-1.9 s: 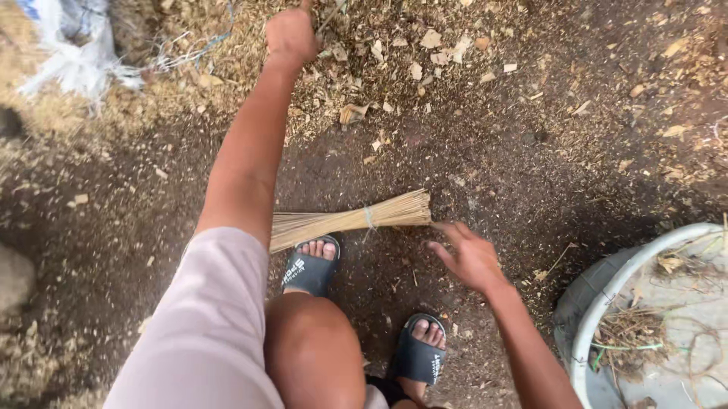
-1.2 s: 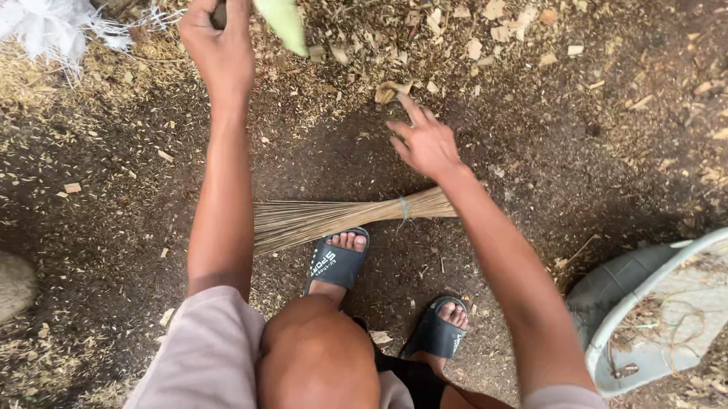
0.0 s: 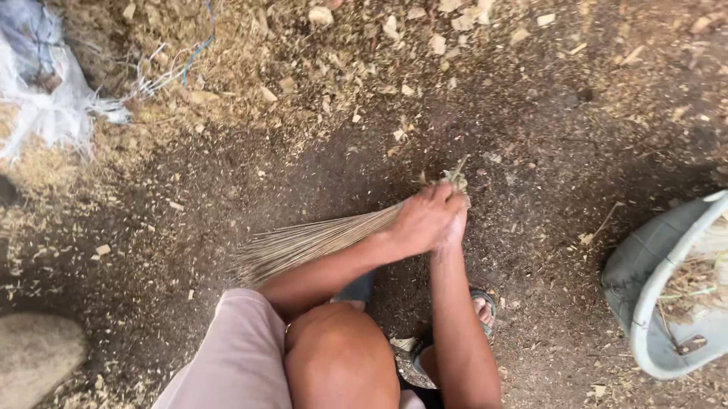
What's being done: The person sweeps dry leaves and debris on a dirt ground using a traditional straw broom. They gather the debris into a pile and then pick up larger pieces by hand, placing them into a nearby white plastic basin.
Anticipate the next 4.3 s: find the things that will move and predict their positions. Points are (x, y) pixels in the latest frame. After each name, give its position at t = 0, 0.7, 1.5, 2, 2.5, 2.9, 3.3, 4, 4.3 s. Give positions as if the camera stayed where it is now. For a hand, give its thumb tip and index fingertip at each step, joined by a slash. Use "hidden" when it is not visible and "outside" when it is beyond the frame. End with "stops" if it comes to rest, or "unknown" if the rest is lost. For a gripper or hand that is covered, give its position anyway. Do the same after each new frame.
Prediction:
pale green leaf: (455, 180) hidden hidden hidden hidden hidden hidden (695, 271) hidden
left hand: (450, 214)/(461, 190) (456, 202)/(457, 174) (358, 103)/(333, 81) (360, 108)/(337, 90) (360, 108)/(339, 91) (358, 111)/(337, 89) (356, 102)/(332, 79) (233, 38)/(220, 16) (238, 36)/(232, 19)
right hand: (457, 192)/(437, 194) (649, 269)/(652, 266) outside outside outside outside (546, 128)/(540, 125) outside (686, 273)/(713, 274)

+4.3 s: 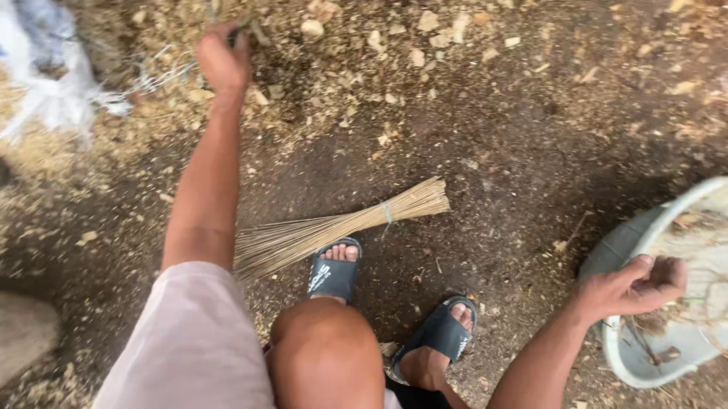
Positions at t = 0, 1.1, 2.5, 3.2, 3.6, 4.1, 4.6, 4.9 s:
straw hand broom: (339, 226) hidden outside outside outside outside outside outside
left hand: (236, 37)/(231, 21) (466, 234)/(484, 181) outside outside outside outside outside/(465, 405) (421, 405)/(460, 395)
right hand: (642, 260)/(665, 260) (644, 310)/(671, 308) outside outside outside outside outside outside

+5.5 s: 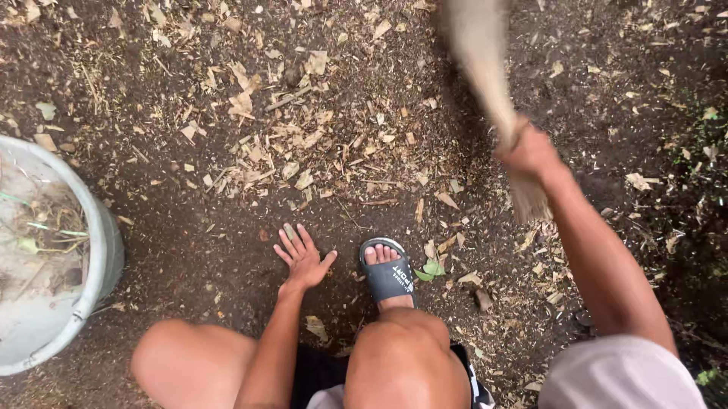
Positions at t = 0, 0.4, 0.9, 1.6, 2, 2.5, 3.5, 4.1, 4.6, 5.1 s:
straw hand broom: (495, 97) (490, 91) (484, 232) (399, 184) (377, 162) (412, 119) (300, 89) (235, 189) (186, 71) (315, 140)
short wooden stick: (288, 99) (288, 99) hidden hidden hidden (294, 107) hidden (200, 289) (202, 350) (164, 400)
dark round clod: (292, 76) (292, 76) (292, 76) (292, 76) (292, 76) (292, 76) (205, 186) (208, 283) (214, 344) (178, 382)
left hand: (335, 253)/(294, 226) (335, 252)/(294, 226) (335, 252)/(295, 225) (294, 228)/(255, 220) (277, 159)/(243, 148) (284, 119)/(284, 108) (212, 176)/(203, 181) (224, 272)/(216, 275) (227, 323)/(219, 332) (196, 357)/(191, 363)
right hand: (505, 148)/(517, 123) (472, 154)/(491, 125) (463, 298)/(486, 266) (447, 240)/(450, 204) (446, 194)/(442, 154) (466, 172)/(468, 144) (397, 127)/(385, 88) (376, 184)/(358, 162) (298, 83)/(298, 58) (417, 154)/(426, 114)

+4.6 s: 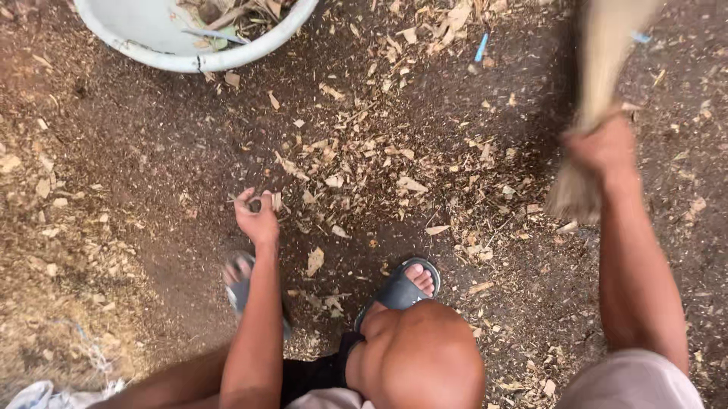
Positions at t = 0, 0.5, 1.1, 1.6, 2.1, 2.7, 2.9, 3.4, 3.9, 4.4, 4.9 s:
straw hand broom: (599, 80) (615, 247) (486, 218) (350, 174) (306, 211) (406, 182) stops
small blue plastic strip: (481, 47) (481, 47) (481, 47) (154, 264) (149, 266) stops
short wooden stick: (245, 201) (199, 209) (202, 214) (152, 246) hidden hidden hidden hidden hidden hidden hidden
dark round clod: (255, 206) (217, 207) (215, 213) (164, 241) (230, 244) (277, 239) (294, 253) (273, 240) hidden hidden hidden
left hand: (267, 192)/(253, 190) (227, 194)/(218, 192) (224, 194)/(218, 193) (171, 223)/(165, 224) (235, 236)/(216, 225) (283, 231)/(279, 227) (300, 250)/(292, 241) (279, 227)/(278, 224) (236, 154)/(237, 153) (238, 202)/(245, 194) (259, 248)/(264, 238)
right hand: (568, 139)/(590, 121) (562, 287)/(605, 274) (471, 278)/(498, 260) (412, 234)/(423, 214) (395, 257)/(395, 221) (360, 234)/(359, 216) (335, 228)/(333, 222) (305, 187)/(302, 192) unknown

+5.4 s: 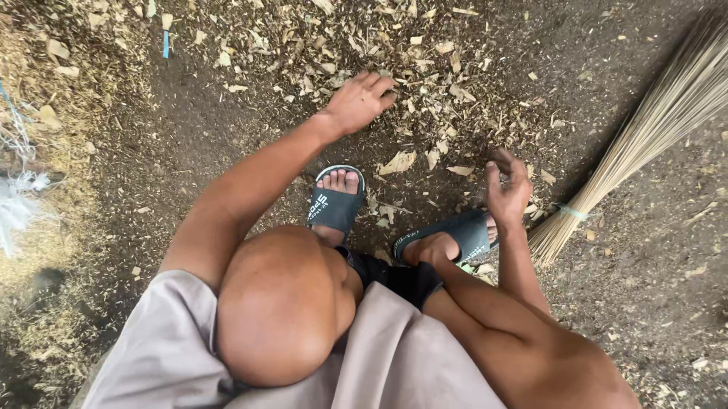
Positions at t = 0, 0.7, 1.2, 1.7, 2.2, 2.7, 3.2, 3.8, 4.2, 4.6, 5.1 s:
straw hand broom: (626, 153) (626, 153) (626, 153) (626, 153) (624, 132) (551, 121) (316, 35) (502, 182) (366, 85) (360, 91) (390, 114)
small blue plastic strip: (166, 44) (166, 44) (166, 44) (166, 44) (166, 44) (166, 44) (166, 44) (166, 44) (138, 14) (100, 25) hidden
left hand: (381, 102)/(391, 95) (394, 158)/(405, 158) (455, 118)/(454, 116) unknown
right hand: (490, 164)/(498, 148) (411, 175)/(409, 165) (461, 133)/(458, 131) (611, 136)/(698, 152) (536, 198)/(587, 179) (497, 218)/(519, 201) (311, 125)/(316, 108) (418, 220)/(443, 213) (375, 202)/(401, 171) (362, 182)/(372, 175) (372, 190)/(395, 170)

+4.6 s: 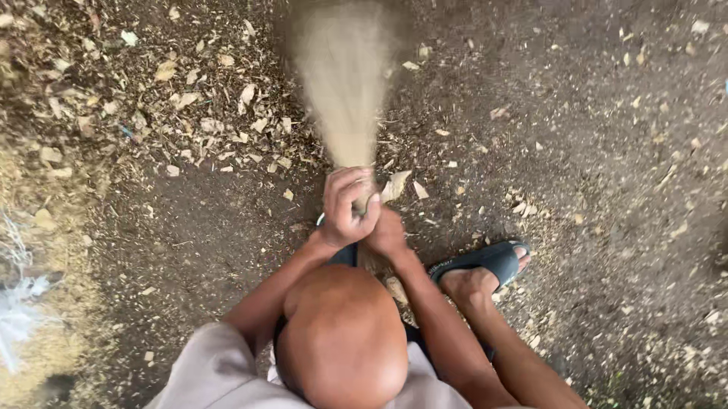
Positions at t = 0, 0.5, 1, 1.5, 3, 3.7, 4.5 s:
straw hand broom: (350, 136) (381, 151) (471, 143) (707, 249) outside outside outside
left hand: (375, 190)/(367, 180) (326, 198)/(316, 195) (397, 183)/(396, 184) (500, 172)/(515, 176) (711, 12)/outside outside outside
right hand: (367, 217)/(375, 209) (379, 223)/(395, 199) (454, 229)/(478, 202) (643, 303)/(695, 287) outside outside outside

